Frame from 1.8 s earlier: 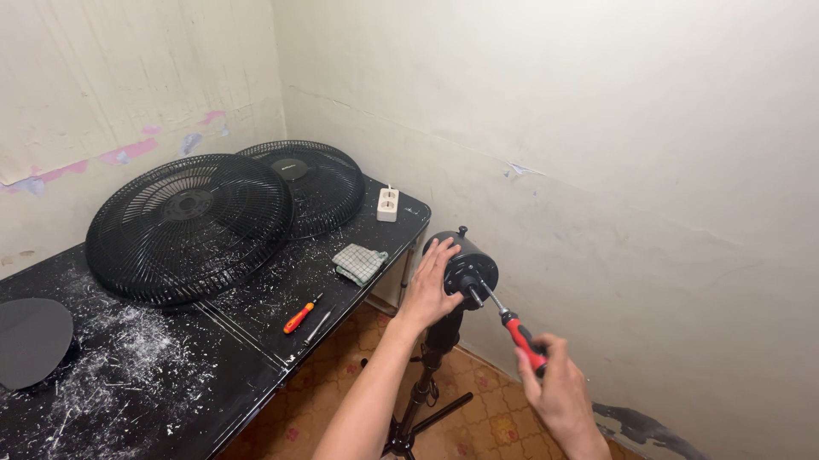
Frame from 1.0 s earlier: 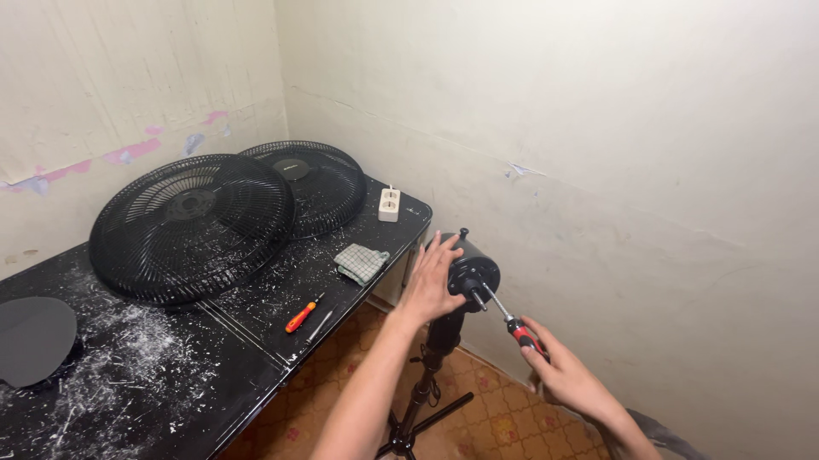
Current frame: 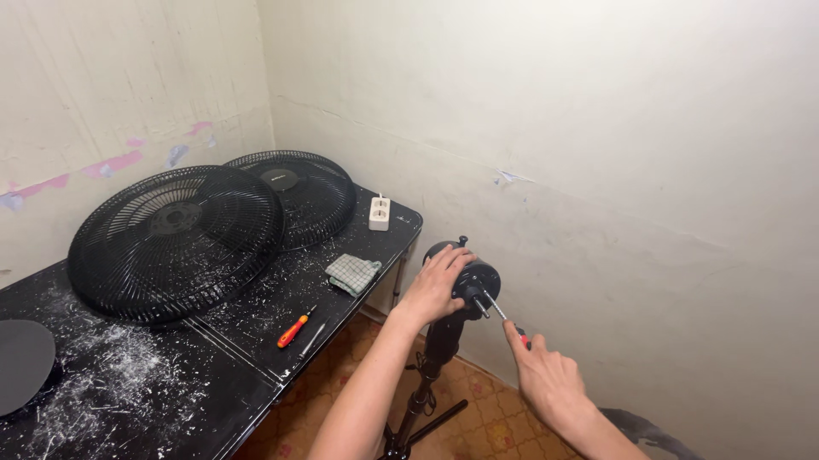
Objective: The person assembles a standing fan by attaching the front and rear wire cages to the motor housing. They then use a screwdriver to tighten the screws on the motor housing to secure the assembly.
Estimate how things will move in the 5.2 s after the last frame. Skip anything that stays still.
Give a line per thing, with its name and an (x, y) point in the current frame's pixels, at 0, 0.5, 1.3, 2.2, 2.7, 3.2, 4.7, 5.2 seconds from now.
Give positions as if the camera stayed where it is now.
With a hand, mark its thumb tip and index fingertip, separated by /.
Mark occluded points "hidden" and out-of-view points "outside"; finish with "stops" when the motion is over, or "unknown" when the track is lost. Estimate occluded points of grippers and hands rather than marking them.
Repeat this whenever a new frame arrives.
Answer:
red and black screwdriver: (521, 336) (512, 354) (491, 378) (490, 370) (491, 369) (494, 369) (481, 367) (485, 372)
left hand: (461, 304)/(472, 257) (458, 309)/(464, 256) (453, 316)/(453, 259) stops
right hand: (533, 366)/(513, 321) (499, 323)/(486, 329) (481, 344)/(476, 362) (478, 335)/(473, 352) (480, 334)/(474, 350) (476, 340)/(479, 344) (471, 332)/(462, 343) (473, 332)/(467, 343)

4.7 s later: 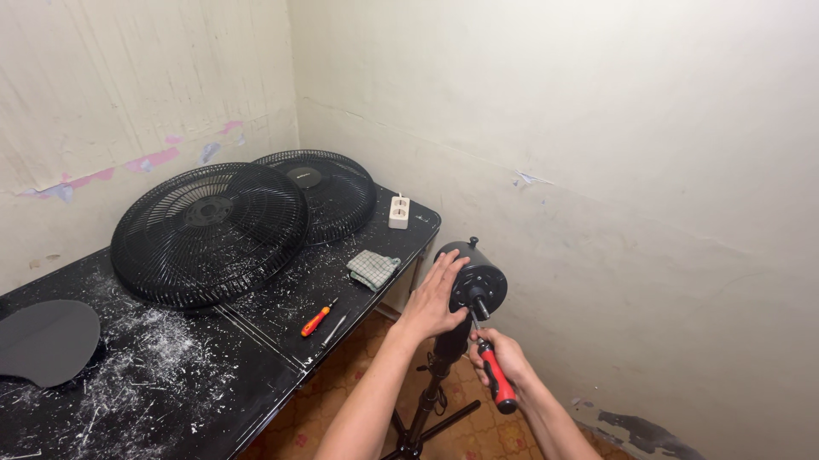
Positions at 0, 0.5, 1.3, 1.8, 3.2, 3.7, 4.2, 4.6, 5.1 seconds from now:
red and black screwdriver: (491, 365) (495, 371) (497, 355) (500, 353) (497, 349) (497, 341) (492, 350) (496, 353) (490, 343)
black fan stand with motor housing: (468, 296) (468, 294) (468, 285) (468, 285) (468, 285) (468, 285) (462, 290) (450, 295) (420, 300)
left hand: (464, 311)/(465, 259) (459, 303)/(469, 257) (501, 372)/(519, 391) (504, 365)/(519, 379) (481, 322)/(495, 325) (483, 325)/(491, 340) (473, 334)/(457, 298) (463, 326)/(447, 301) (447, 325)/(429, 304)
right hand: (482, 331)/(473, 341) (484, 331)/(478, 343) (484, 322)/(480, 332) (502, 336)/(485, 358) (520, 341)/(487, 359) (509, 353)/(508, 347) (502, 366)/(502, 358) (512, 366)/(509, 361) (511, 349)/(497, 342)

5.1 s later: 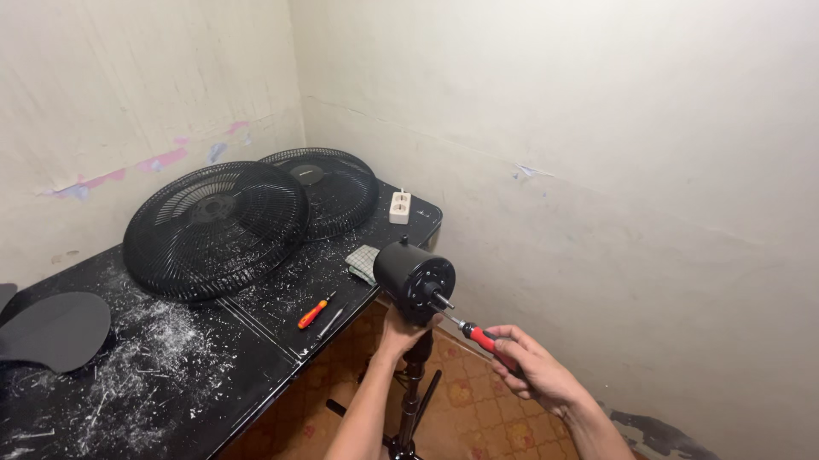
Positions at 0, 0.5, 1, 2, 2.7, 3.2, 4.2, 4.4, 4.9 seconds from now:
left hand: (440, 319)/(424, 298) (438, 325)/(425, 308) (442, 323)/(426, 305) (445, 340)/(389, 299) (435, 310)/(415, 259) (435, 311)/(415, 260) (429, 303)/(418, 261) (431, 305)/(418, 260) (432, 309)/(417, 262)
right hand: (498, 342)/(487, 335) (492, 342)/(486, 341) (497, 376)/(480, 337) (520, 388)/(482, 337) (482, 364)/(474, 331) (475, 366)/(473, 334) (497, 348)/(462, 316) (503, 355)/(459, 323) (472, 373)/(452, 321)

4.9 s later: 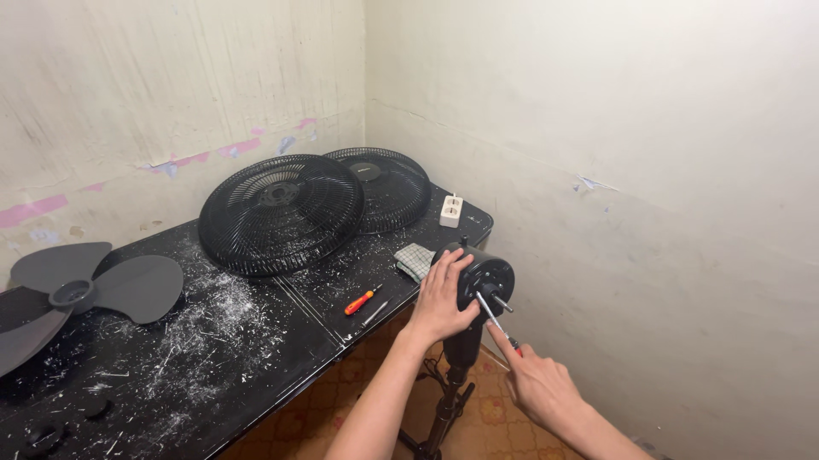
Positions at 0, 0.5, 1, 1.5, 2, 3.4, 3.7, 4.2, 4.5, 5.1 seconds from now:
red and black screwdriver: (512, 342) (523, 317) (526, 311) (524, 311) (508, 287) (493, 327) (480, 319) (384, 262) (363, 270) (352, 278)
left hand: (476, 304)/(466, 255) (484, 291)/(481, 244) (487, 278)/(495, 254) (486, 279)/(495, 255) (480, 281)/(493, 255) (490, 336)/(483, 322) (481, 332)/(473, 318) (388, 272)/(387, 267) (367, 274)/(362, 261) (353, 280)/(349, 273)
right hand: (511, 374)/(495, 318) (541, 364)/(521, 305) (536, 334)/(518, 295) (533, 330)/(514, 292) (547, 313)/(514, 281) (496, 336)/(509, 303) (479, 335)/(492, 300) (496, 340)/(504, 330) (445, 337)/(449, 327) (441, 335)/(444, 325)

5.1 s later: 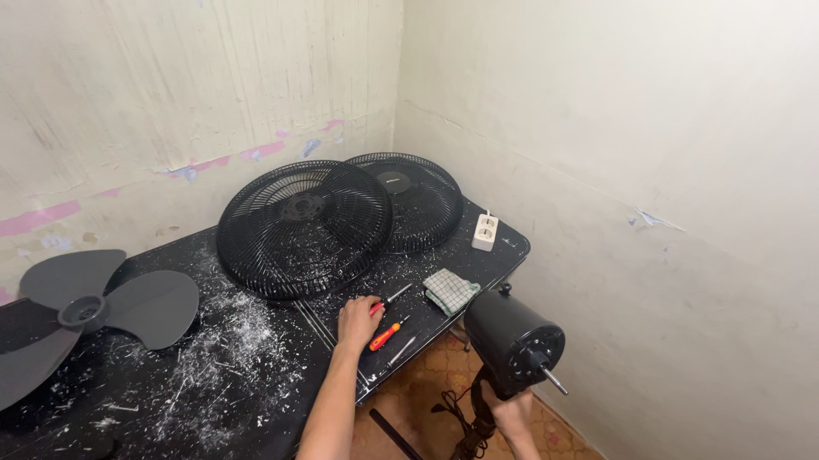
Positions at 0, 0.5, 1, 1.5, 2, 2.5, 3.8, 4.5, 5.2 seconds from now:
small orange screwdriver: (388, 335) (388, 335) (388, 335) (388, 335) (388, 335) (394, 333) (581, 434) (580, 420) (575, 421)
left hand: (383, 308)/(378, 299) (375, 313)/(366, 297) (361, 335)/(359, 329) (370, 367)/(367, 357) (388, 348)/(376, 335) (388, 350)/(380, 342) (545, 407)/(556, 403) (555, 405)/(557, 393) (550, 404)/(552, 391)
right hand: (481, 382)/(485, 372) (487, 378)/(487, 373) (486, 380)/(495, 370) (487, 386)/(494, 374) (493, 400)/(506, 381) (535, 415)/(552, 391) (581, 434)/(576, 430) (606, 445)/(602, 429) (598, 444)/(596, 427)

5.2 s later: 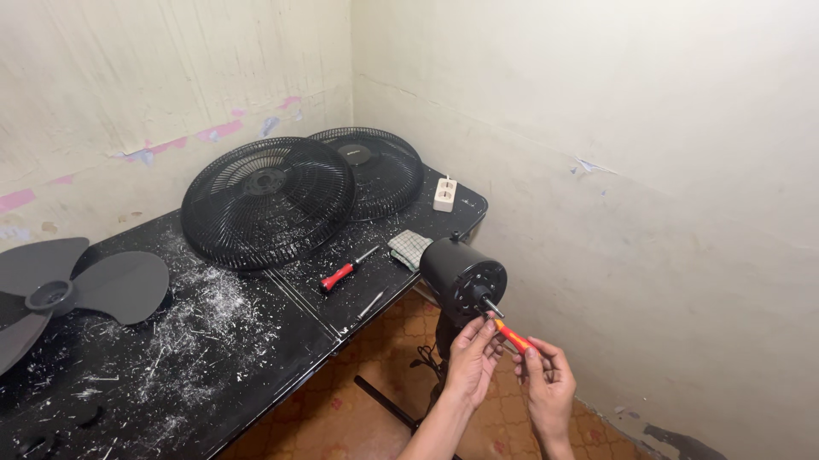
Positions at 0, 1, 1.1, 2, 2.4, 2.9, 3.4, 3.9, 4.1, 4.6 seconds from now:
small orange screwdriver: (511, 336) (508, 333) (507, 333) (505, 321) (480, 310) (484, 303) (475, 308) (472, 304) (479, 299) (481, 289)
black fan stand with motor housing: (462, 290) (462, 290) (462, 290) (463, 274) (441, 269) (439, 267) (430, 263) stops
left hand: (489, 324)/(492, 315) (481, 331)/(488, 325) (471, 337)/(472, 328) (469, 319)/(448, 290) (456, 312)/(432, 286) (446, 319)/(418, 282) (435, 316)/(425, 311) (469, 297)/(477, 310) (473, 295)/(483, 293) (476, 285)/(485, 292)
right hand: (530, 352)/(529, 340) (520, 353)/(523, 337) (520, 352)/(522, 338) (515, 339)/(517, 325) (487, 329)/(489, 312) (497, 316)/(499, 300) (485, 325)/(496, 314) (480, 326)/(485, 311) (494, 320)/(504, 303) (494, 310)/(492, 296)

